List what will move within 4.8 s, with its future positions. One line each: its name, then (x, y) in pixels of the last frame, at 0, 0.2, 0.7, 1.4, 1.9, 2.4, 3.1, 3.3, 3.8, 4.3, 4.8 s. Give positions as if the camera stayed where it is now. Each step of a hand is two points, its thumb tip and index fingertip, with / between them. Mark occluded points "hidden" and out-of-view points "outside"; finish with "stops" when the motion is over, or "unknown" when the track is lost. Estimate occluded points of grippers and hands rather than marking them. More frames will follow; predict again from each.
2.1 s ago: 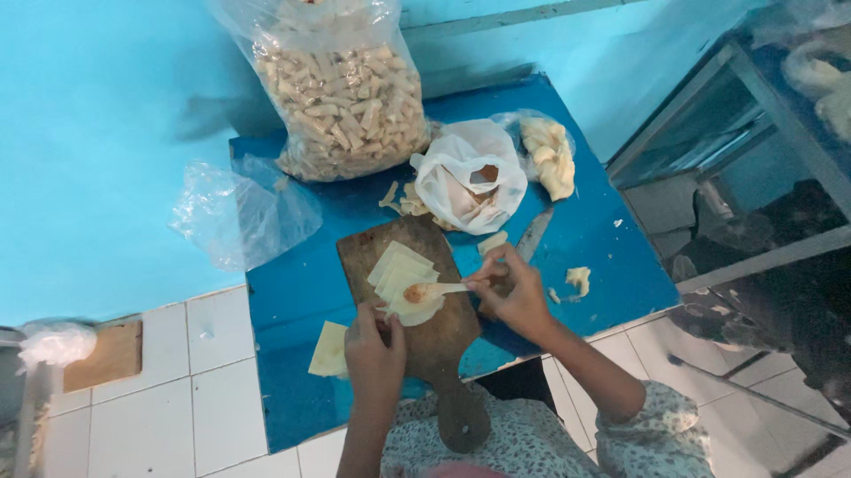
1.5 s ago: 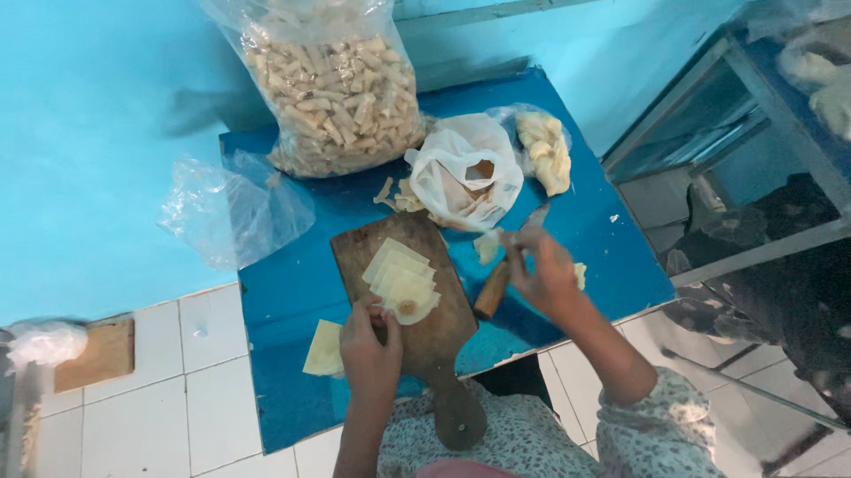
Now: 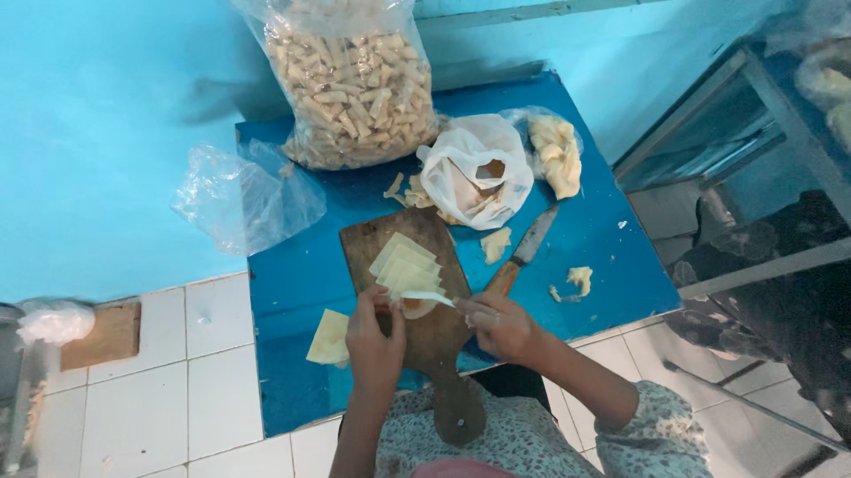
small white plastic spoon: (428, 297) (428, 296) (515, 183) (506, 196) stops
left hand: (398, 305)/(386, 293) (398, 304)/(386, 290) (404, 304)/(398, 287) (415, 309)/(411, 298) (414, 309)/(412, 296) (417, 325)/(413, 300) (414, 311)/(413, 296) (409, 307)/(411, 297) (404, 298)/(404, 292) stops
right hand: (471, 315)/(471, 311) (475, 309)/(481, 308) (525, 193)/(537, 171) (431, 298)/(444, 267) (426, 312)/(426, 288) (424, 310)/(417, 284) (425, 303)/(419, 279) (426, 307)/(418, 290) (421, 299)/(412, 281) (422, 290)/(409, 258) (419, 290)/(409, 256)

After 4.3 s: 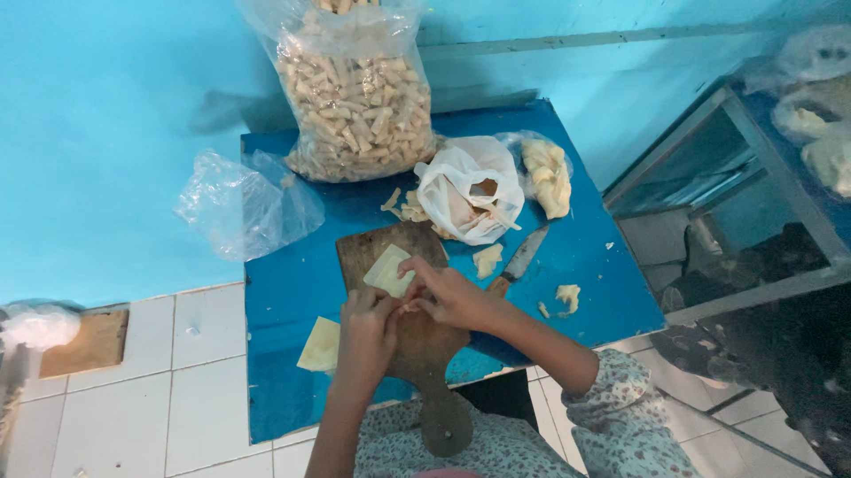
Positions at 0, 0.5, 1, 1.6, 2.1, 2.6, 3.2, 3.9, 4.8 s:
pastry wrapper with filling: (406, 305) (403, 305) (404, 306) (402, 306) (402, 302) (403, 299) (400, 289) (425, 247) hidden
stack of yellow pastry wrappers: (320, 345) (320, 345) (320, 345) (320, 345) (320, 345) (320, 345) (320, 345) (320, 345) (346, 344)
left hand: (399, 314)/(397, 306) (399, 312)/(396, 304) (396, 316)/(391, 303) (395, 310)/(391, 300) (395, 303)/(389, 297) (398, 301)/(391, 292) (390, 295)/(391, 290) (394, 292)/(374, 261) (335, 338)/(308, 328)
right hand: (414, 304)/(402, 272) (412, 304)/(403, 269) (411, 302)/(402, 266) (414, 302)/(397, 278) (406, 305)/(395, 281) (410, 297)/(397, 278) (408, 293)/(399, 279) (413, 254)/(420, 221) unknown

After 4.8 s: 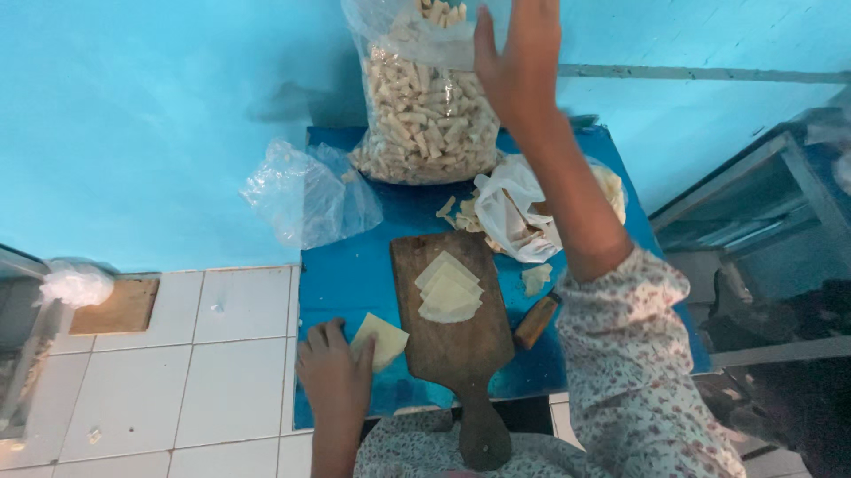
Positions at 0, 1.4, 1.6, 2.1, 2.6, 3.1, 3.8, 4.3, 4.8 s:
stack of yellow pastry wrappers: (379, 341) (506, 387) (499, 379) (497, 359) (495, 339) (523, 346) (513, 350) (461, 333) (409, 345)
thin square pastry wrapper: hidden (437, 344) (448, 330) (442, 312) (453, 316) stops
left hand: (367, 334)/(342, 321) (420, 343)/(414, 328) (430, 332)/(419, 310) (422, 321)/(418, 291) (457, 337)/(441, 314) (435, 336)/(435, 323) (497, 383)/(494, 360) (461, 351)/(454, 344) (378, 345)/(383, 339)

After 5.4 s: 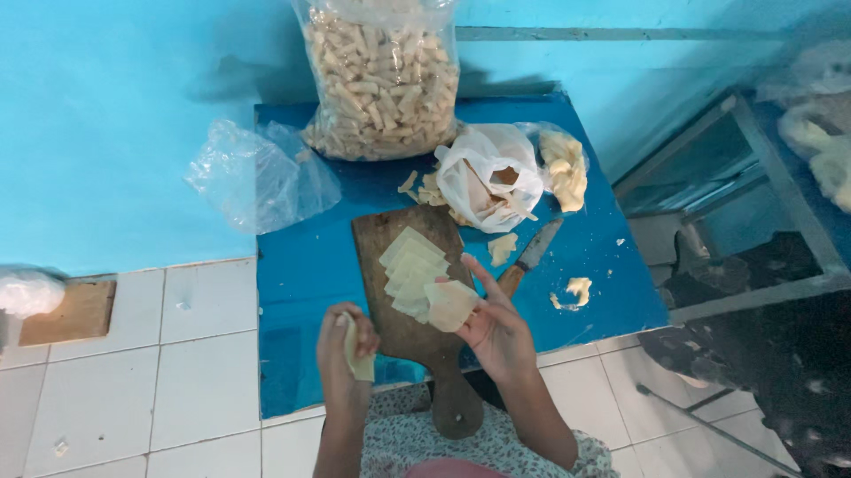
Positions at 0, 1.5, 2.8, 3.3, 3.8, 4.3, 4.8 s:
stack of yellow pastry wrappers: (356, 349) (379, 326) (448, 312) (448, 367) (431, 331) (451, 331) (471, 322)
thin square pastry wrapper: (451, 304) (425, 311) hidden (408, 309) hidden hidden hidden
left hand: (344, 315)/(357, 312) (376, 316)/(367, 280) (377, 320)/(369, 301) (431, 352)/(426, 328) (414, 336)/(403, 305) (407, 334)/(391, 301) (436, 339)/(430, 322)
right hand: (483, 301)/(467, 258) (440, 322)/(460, 272) (479, 309)/(485, 284) (444, 322)/(429, 298) (434, 338)/(435, 289) (438, 335)/(442, 286) (486, 321)/(501, 278)

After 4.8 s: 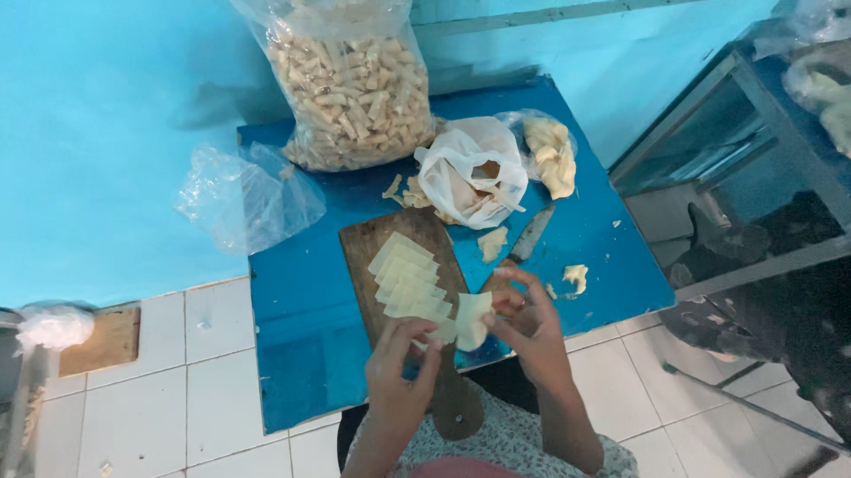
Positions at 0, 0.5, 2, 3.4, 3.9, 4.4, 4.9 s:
stack of yellow pastry wrappers: (472, 320) (449, 326) (431, 331) (472, 333) (443, 354) (441, 361) (444, 370)
left hand: (437, 340)/(430, 324) (427, 329)/(423, 322) (419, 348)/(409, 321) (431, 360)/(432, 343) (428, 359)/(429, 324) (425, 369)/(403, 324) (418, 373)/(404, 333)
right hand: (486, 317)/(498, 273) (473, 322)/(484, 286) (444, 334)/(443, 305) (481, 322)/(482, 281) (470, 346)/(479, 303) (455, 366)/(454, 320) (464, 357)/(464, 319)

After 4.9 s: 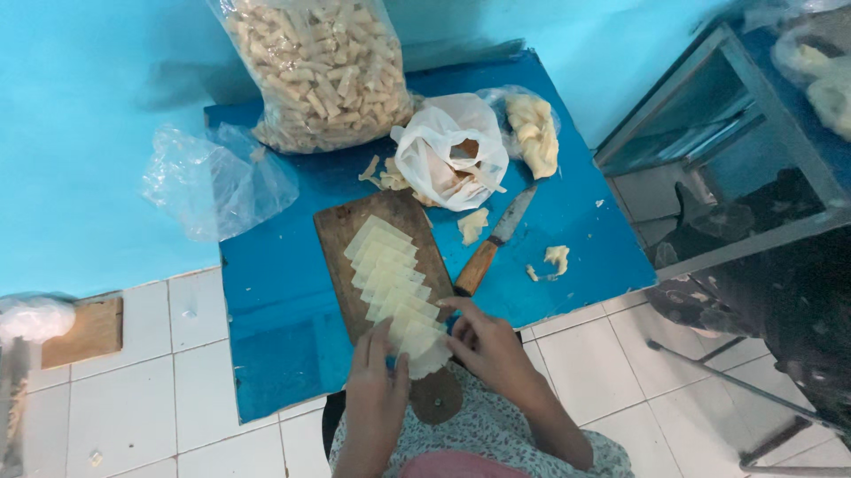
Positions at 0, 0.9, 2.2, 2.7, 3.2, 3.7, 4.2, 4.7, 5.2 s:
left hand: (402, 358)/(387, 318) (374, 341)/(365, 323) (410, 336)/(387, 298) (410, 336)/(387, 299) (409, 335)/(386, 297) (406, 330)/(387, 297) (399, 321)/(382, 291) stops
right hand: (449, 340)/(448, 302) (554, 283)/(544, 268) (451, 349)/(410, 314) (465, 308)/(424, 300) (455, 306)/(427, 305) (458, 320)/(416, 309) (449, 306)/(411, 289) (444, 302)/(415, 285) (470, 282)/(436, 270)

